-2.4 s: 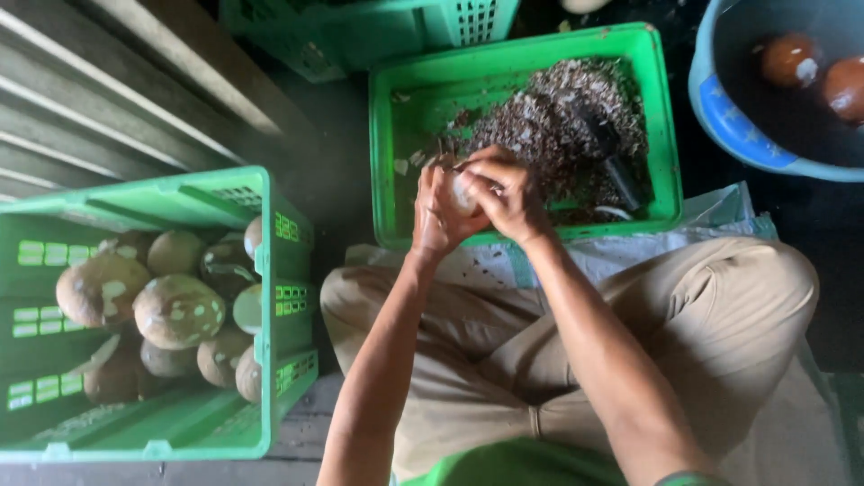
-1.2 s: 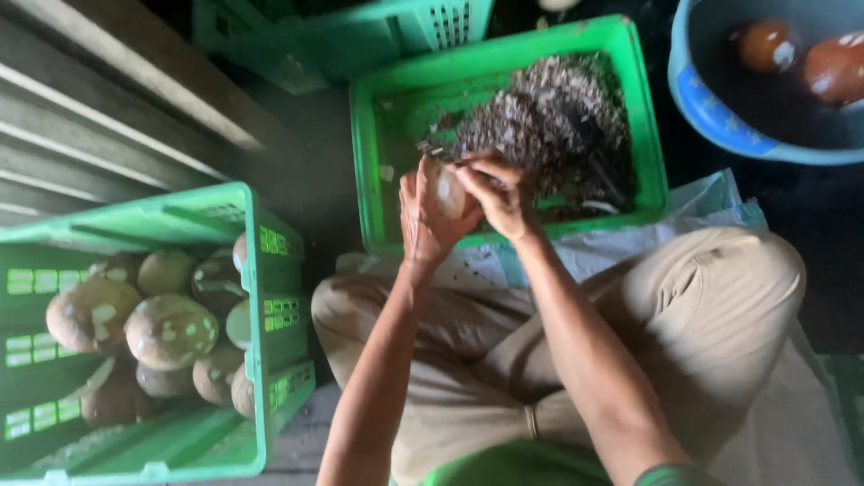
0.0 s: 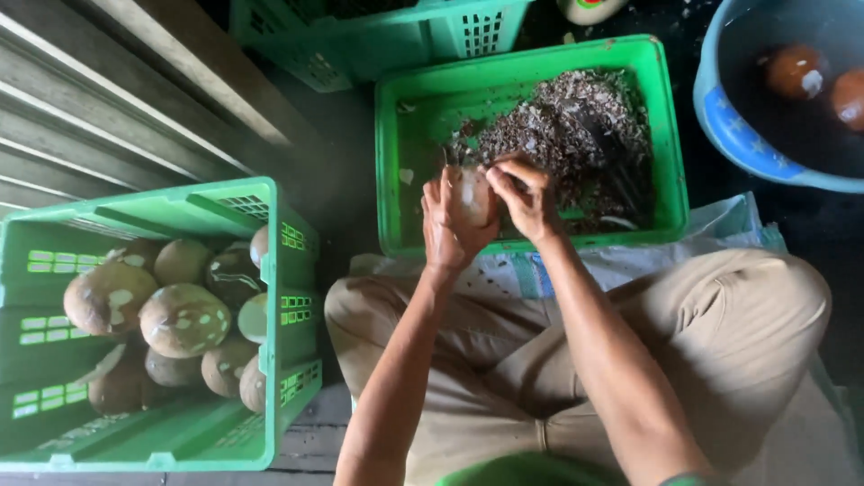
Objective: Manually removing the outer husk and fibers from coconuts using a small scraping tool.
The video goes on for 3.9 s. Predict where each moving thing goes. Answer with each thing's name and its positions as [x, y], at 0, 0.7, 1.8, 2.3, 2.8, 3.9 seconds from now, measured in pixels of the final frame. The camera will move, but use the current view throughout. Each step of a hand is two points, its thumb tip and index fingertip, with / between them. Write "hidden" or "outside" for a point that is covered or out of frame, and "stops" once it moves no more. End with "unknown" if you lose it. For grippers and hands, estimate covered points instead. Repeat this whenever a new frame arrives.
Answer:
small dark scraping knife: [471, 159] [475, 163] [478, 178] [508, 192] hidden hidden
right hand: [485, 172]/[483, 172] [478, 171]/[476, 174] [487, 192]/[484, 189] [501, 189]/[499, 180] [453, 176]/[458, 182] [480, 188]/[482, 187]

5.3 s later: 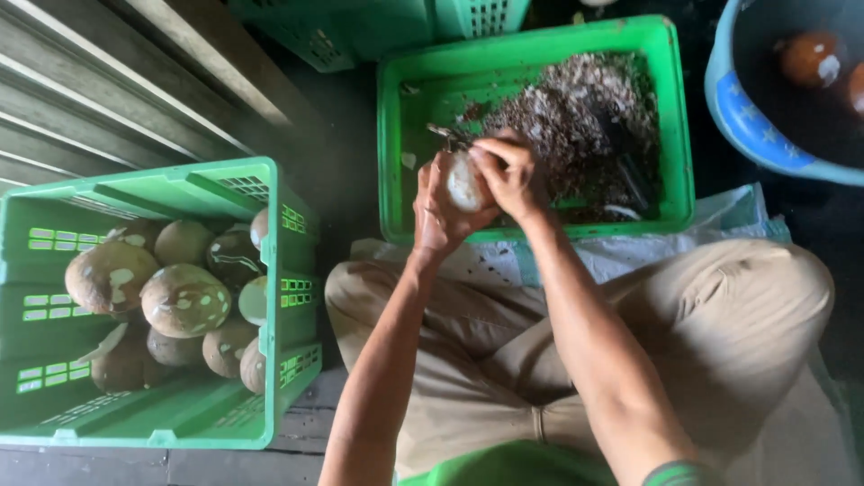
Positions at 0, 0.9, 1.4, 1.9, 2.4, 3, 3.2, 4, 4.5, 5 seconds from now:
small dark scraping knife: [462, 139] [523, 154] [524, 156] [527, 159] [521, 169] [478, 163] [473, 143] [471, 160] [446, 171] [457, 166]
left hand: [499, 216]/[449, 147] [493, 213]/[442, 145] [501, 212]/[452, 140] [495, 208]/[446, 137] [496, 214]/[450, 152] [500, 215]/[457, 149] [496, 219]/[457, 154] [496, 210]/[458, 165] [495, 205]/[453, 154] [495, 208]/[455, 158]
right hand: [472, 152]/[475, 148] [520, 154]/[520, 162] [518, 153]/[521, 149] [517, 153]/[518, 150] [513, 165]/[509, 164] [480, 178]/[479, 172] [480, 155]/[480, 152] [470, 175]/[471, 174] [460, 181]/[461, 178] [459, 175]/[459, 169]

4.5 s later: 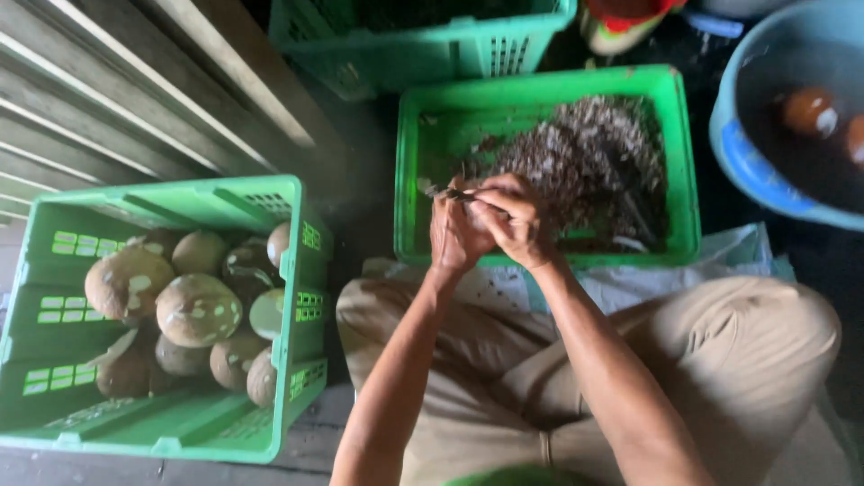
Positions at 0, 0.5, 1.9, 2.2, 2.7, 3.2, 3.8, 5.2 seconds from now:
partly peeled coconut: [474, 220] [475, 215] [473, 202] [480, 206] [477, 208] [483, 199] [481, 205] [494, 202]
small dark scraping knife: [459, 194] [470, 190] hidden [492, 171] [501, 183] [482, 169] [465, 181] hidden
right hand: [472, 204]/[473, 201] [472, 199]/[472, 193] [479, 184]/[482, 179] [489, 174]/[493, 171] [503, 191]/[496, 184] [486, 172]/[488, 171] [474, 191]/[475, 190] unknown

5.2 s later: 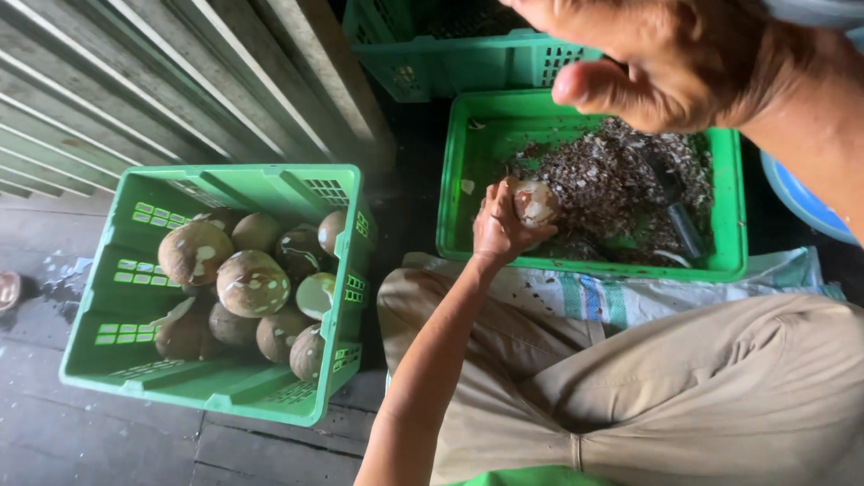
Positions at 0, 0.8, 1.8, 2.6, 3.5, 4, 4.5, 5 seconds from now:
small dark scraping knife: hidden hidden hidden hidden hidden [581, 201] [558, 189] [569, 188]

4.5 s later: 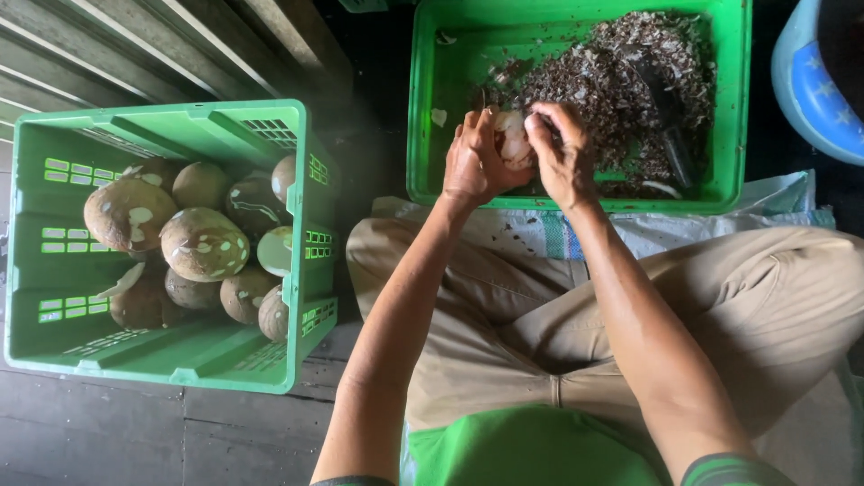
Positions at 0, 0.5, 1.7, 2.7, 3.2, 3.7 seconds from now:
small dark scraping knife: [540, 119] [554, 116] [557, 129] [507, 99] [518, 101] [529, 104]
left hand: [534, 171]/[498, 110] [529, 167]/[499, 111] [520, 108]/[502, 124] [528, 167]/[495, 112] [521, 152]/[510, 112] [534, 167]/[502, 110]
right hand: [526, 122]/[526, 112] [528, 107]/[532, 106] outside [511, 104]/[509, 101] [522, 126]/[524, 126] [519, 116]/[522, 113]

